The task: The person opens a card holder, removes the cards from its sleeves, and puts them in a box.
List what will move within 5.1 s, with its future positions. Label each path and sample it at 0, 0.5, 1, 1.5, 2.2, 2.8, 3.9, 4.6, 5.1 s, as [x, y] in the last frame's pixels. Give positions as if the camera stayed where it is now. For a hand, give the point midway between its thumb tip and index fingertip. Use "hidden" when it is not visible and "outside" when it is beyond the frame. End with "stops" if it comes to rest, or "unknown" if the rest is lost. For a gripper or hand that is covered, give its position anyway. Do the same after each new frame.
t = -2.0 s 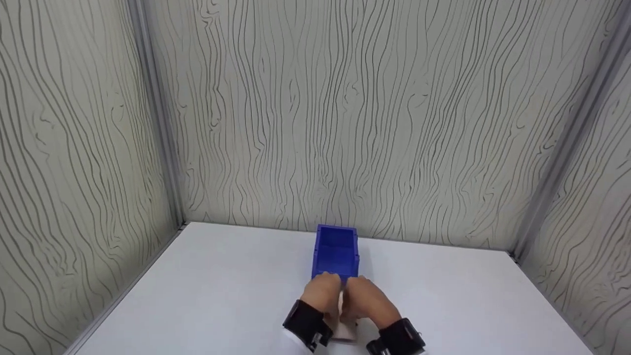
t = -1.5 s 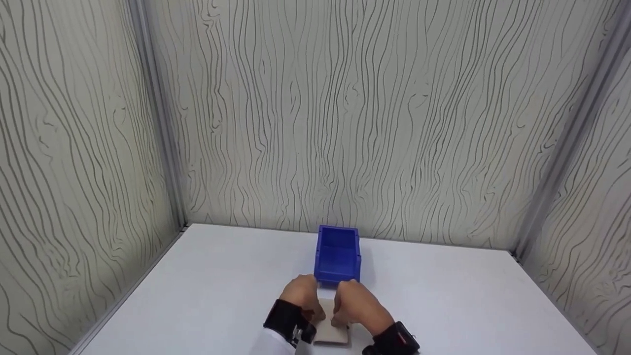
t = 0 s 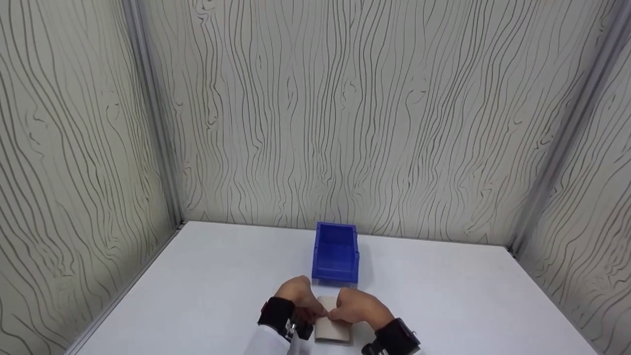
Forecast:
beige card holder: [332, 321] [332, 321] [332, 320] [332, 320] [338, 322] [349, 327] [340, 326] [332, 322] [325, 319]
left hand: [328, 324] [327, 323] [327, 322] [328, 323] [341, 306] [351, 319] [351, 309] [319, 306] [306, 308]
right hand: [344, 327] [343, 325] [351, 324] [378, 330] [375, 331] [375, 330] [380, 331] stops

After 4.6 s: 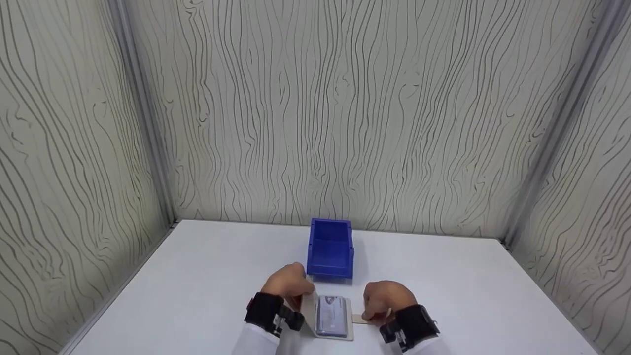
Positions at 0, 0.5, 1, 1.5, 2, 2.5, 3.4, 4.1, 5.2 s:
left hand: [314, 303] [301, 304] [300, 311] [299, 314] [299, 316] [299, 316] [318, 316] stops
right hand: [377, 326] [376, 326] [377, 326] [377, 326] [375, 325] [375, 324] [346, 321] [347, 330] [336, 325]

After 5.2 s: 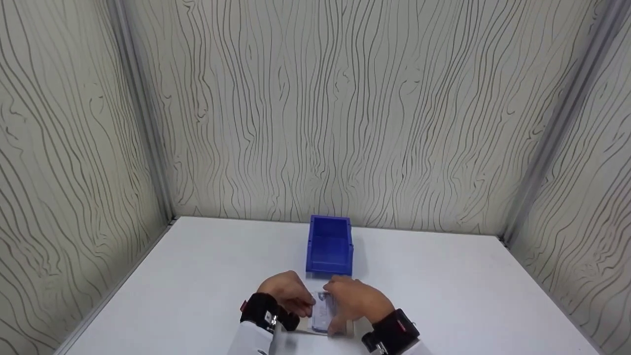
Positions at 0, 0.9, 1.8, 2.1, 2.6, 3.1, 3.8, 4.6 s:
right hand: [335, 322] [339, 327] [345, 326] [345, 328] [344, 326] [350, 327] [350, 327] [340, 323]

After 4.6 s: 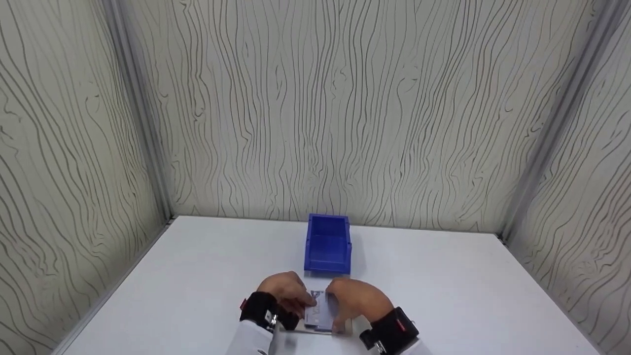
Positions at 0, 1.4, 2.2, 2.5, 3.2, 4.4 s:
pale printed card: [317, 309] [306, 306] [299, 274] [310, 254] [327, 221] hidden
left hand: [319, 314] [310, 311] [307, 281] [317, 261] [334, 227] [337, 242]

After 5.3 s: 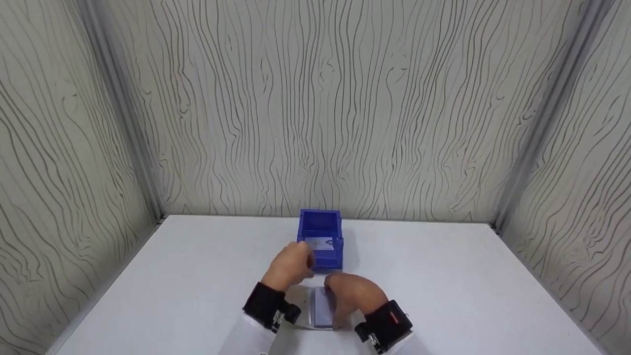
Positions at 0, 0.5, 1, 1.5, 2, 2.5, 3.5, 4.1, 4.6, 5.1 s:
left hand: [318, 280] [305, 309] [305, 309] [303, 307] [292, 284] [297, 287] [315, 308] stops
right hand: [342, 321] [345, 321] [343, 318] [339, 297] [316, 299] [312, 324] [347, 309] [346, 320] [346, 322] [339, 319]

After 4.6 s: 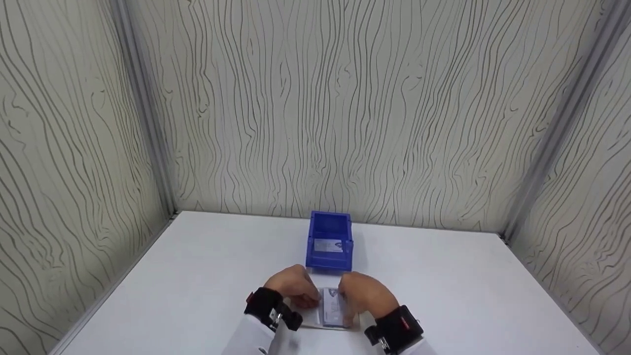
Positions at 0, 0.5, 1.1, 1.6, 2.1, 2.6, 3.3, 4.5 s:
right hand: [354, 323] [347, 320] [344, 318] [346, 322] [353, 322] [342, 320] [342, 322] [338, 311]

